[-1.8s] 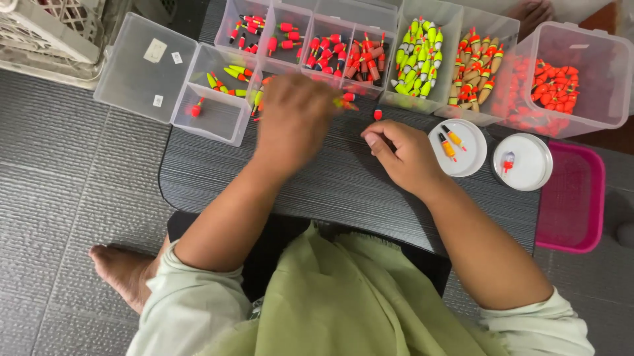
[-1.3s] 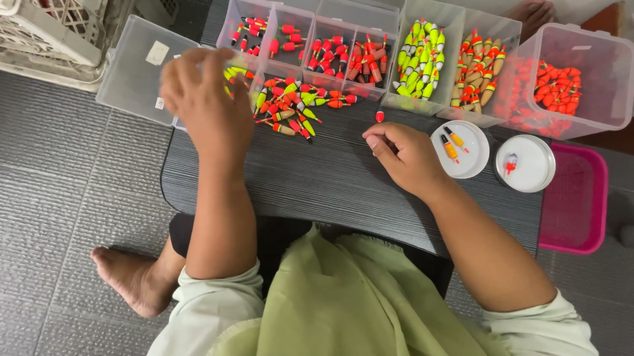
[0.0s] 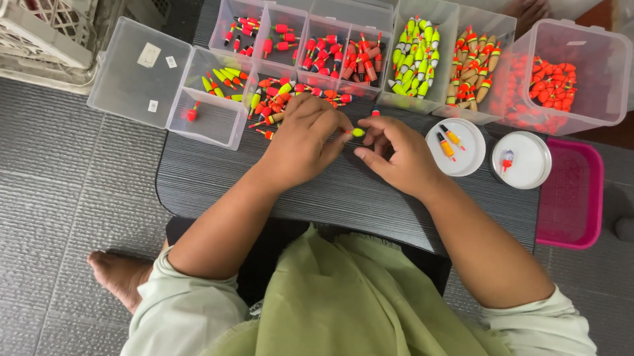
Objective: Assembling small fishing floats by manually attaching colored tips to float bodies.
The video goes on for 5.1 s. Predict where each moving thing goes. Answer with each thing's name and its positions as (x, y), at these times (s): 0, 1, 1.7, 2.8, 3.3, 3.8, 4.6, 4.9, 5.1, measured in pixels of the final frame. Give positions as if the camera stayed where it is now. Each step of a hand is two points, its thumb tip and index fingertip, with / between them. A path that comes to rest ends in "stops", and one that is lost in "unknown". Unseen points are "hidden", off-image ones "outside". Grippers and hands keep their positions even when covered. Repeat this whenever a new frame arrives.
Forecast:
yellow and white float: (358, 133) (364, 132) (365, 133) (361, 136) (361, 133) (422, 77) hidden hidden hidden
left hand: (351, 131)/(346, 127) (350, 127)/(347, 125) (354, 130)/(349, 127) (355, 127)/(348, 128) (351, 125)/(346, 128) (333, 107)/(330, 93) (359, 136)/(347, 122) (369, 149)/(353, 127) (368, 146)/(355, 125)
right hand: (360, 152)/(360, 123) (363, 140)/(369, 129) (366, 137)/(368, 129) (368, 132)/(367, 140) (369, 129)/(368, 140) (435, 96)/(412, 86) (360, 149)/(358, 123) (361, 142)/(360, 140) (366, 141)/(363, 141)

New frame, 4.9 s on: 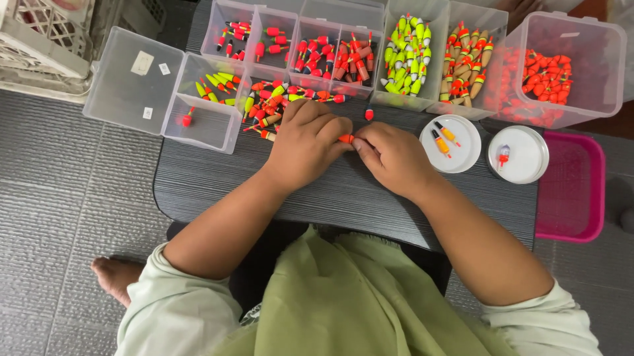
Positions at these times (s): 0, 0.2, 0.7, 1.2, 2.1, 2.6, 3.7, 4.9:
left hand: (363, 148)/(347, 126) (362, 145)/(349, 125) (361, 138)/(350, 126) (361, 136)/(351, 125) (360, 137)/(352, 125) (361, 135)/(353, 124) (315, 115)/(316, 89) (363, 138)/(352, 125)
right hand: (356, 141)/(356, 139) (360, 141)/(358, 141) (366, 136)/(363, 149) (365, 137)/(359, 141) (364, 137)/(358, 140) (365, 137)/(359, 140) (514, 80)/(520, 63) (362, 143)/(359, 135)

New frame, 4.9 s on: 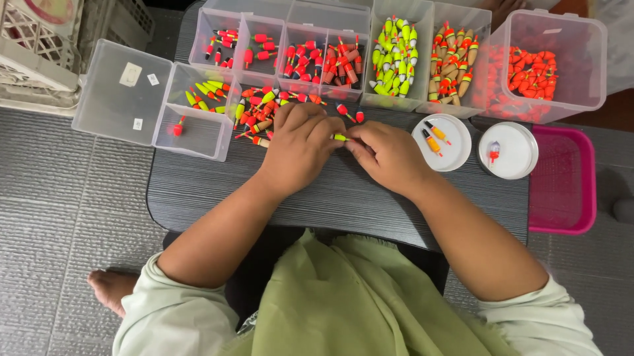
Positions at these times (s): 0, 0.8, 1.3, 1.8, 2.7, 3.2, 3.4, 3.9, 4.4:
yellow and white float: (340, 137) (341, 137) (343, 136) (344, 136) (344, 132) (347, 129) (403, 70) hidden hidden
yellow and white float: hidden hidden hidden hidden hidden hidden hidden (309, 114) (340, 139)
left hand: (352, 138)/(341, 126) (350, 140)/(340, 127) (348, 137)/(342, 125) (349, 137)/(342, 125) (341, 133)/(337, 123) (340, 134)/(338, 120) (304, 109)/(299, 92) (309, 119)/(306, 110) (351, 141)/(340, 127)
right hand: (352, 143)/(349, 135) (358, 135)/(354, 153) (358, 135)/(354, 152) (357, 136)/(354, 150) (358, 137)/(350, 144) (358, 135)/(352, 138) (417, 94)/(399, 78) (376, 115)/(366, 101) (354, 136)/(352, 136)

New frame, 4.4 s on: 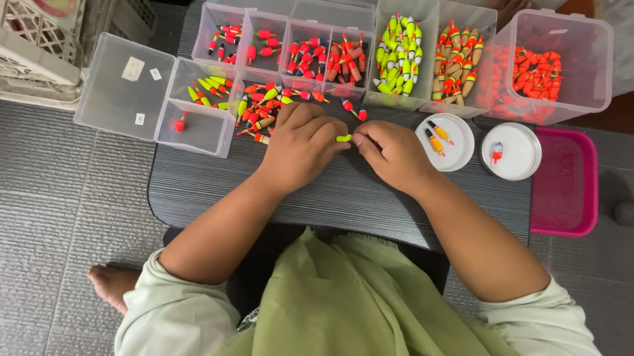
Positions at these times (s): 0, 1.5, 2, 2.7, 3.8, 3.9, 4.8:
yellow and white float: (343, 138) (345, 137) (345, 139) (346, 136) (345, 132) (343, 133) (390, 85)
left hand: (354, 140)/(344, 127) (349, 142)/(337, 133) (346, 140)/(336, 135) (349, 139)/(341, 128) (347, 134)/(342, 123) (350, 138)/(339, 125) (292, 108)/(294, 94)
right hand: (357, 135)/(355, 136) (364, 132)/(359, 147) (361, 133)/(358, 149) (362, 133)/(357, 148) (362, 132)/(353, 141) (362, 133)/(352, 139) (406, 99)/(392, 95)

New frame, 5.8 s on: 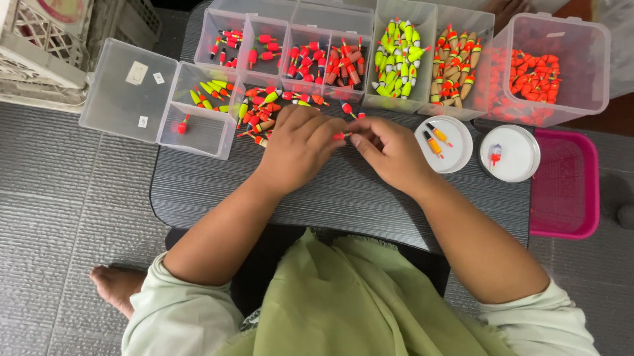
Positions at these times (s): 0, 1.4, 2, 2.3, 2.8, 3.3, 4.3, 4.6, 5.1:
small red and black float: (340, 136) (346, 139) (347, 138) (345, 139) (345, 139) (345, 137) hidden hidden (206, 120)
tan float with orange tip: (262, 141) (262, 141) (262, 141) (262, 141) (262, 141) (262, 141) (262, 141) (262, 141) (293, 142)
left hand: (350, 136)/(342, 123) (348, 140)/(342, 131) (347, 140)/(344, 130) (351, 144)/(344, 129) (348, 141)/(343, 130) (348, 142)/(344, 128) (242, 104)/(240, 95) (236, 147)/(229, 128) (278, 141)/(277, 127)
right hand: (353, 140)/(348, 127) (357, 139)/(352, 145) (359, 138)/(351, 144) (359, 139)/(350, 141) (358, 138)/(351, 143) (358, 136)/(349, 140) stops

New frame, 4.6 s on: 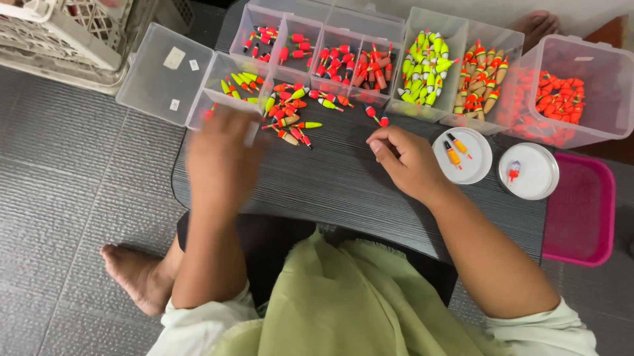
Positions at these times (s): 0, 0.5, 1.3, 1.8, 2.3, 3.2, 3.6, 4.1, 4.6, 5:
tan float with orange tip: (288, 137) (319, 141) (370, 146) (368, 147) stops
left hand: (264, 141)/(261, 122) (304, 139)/(305, 126) (356, 148)/(356, 146) (351, 148)/(353, 150) (354, 151)/(355, 151) (358, 154)/(354, 153) (359, 156)/(358, 155) (358, 157)/(357, 159) (354, 152)/(355, 156) (354, 153)/(355, 154)
right hand: (376, 143)/(370, 144) (375, 146)/(371, 144) (374, 150)/(371, 138) (372, 151)/(370, 139) (371, 154)/(373, 144) (371, 158)/(374, 146) (374, 153)/(375, 150) (373, 155)/(375, 142) (368, 160)/(374, 147) (372, 156)/(373, 144)

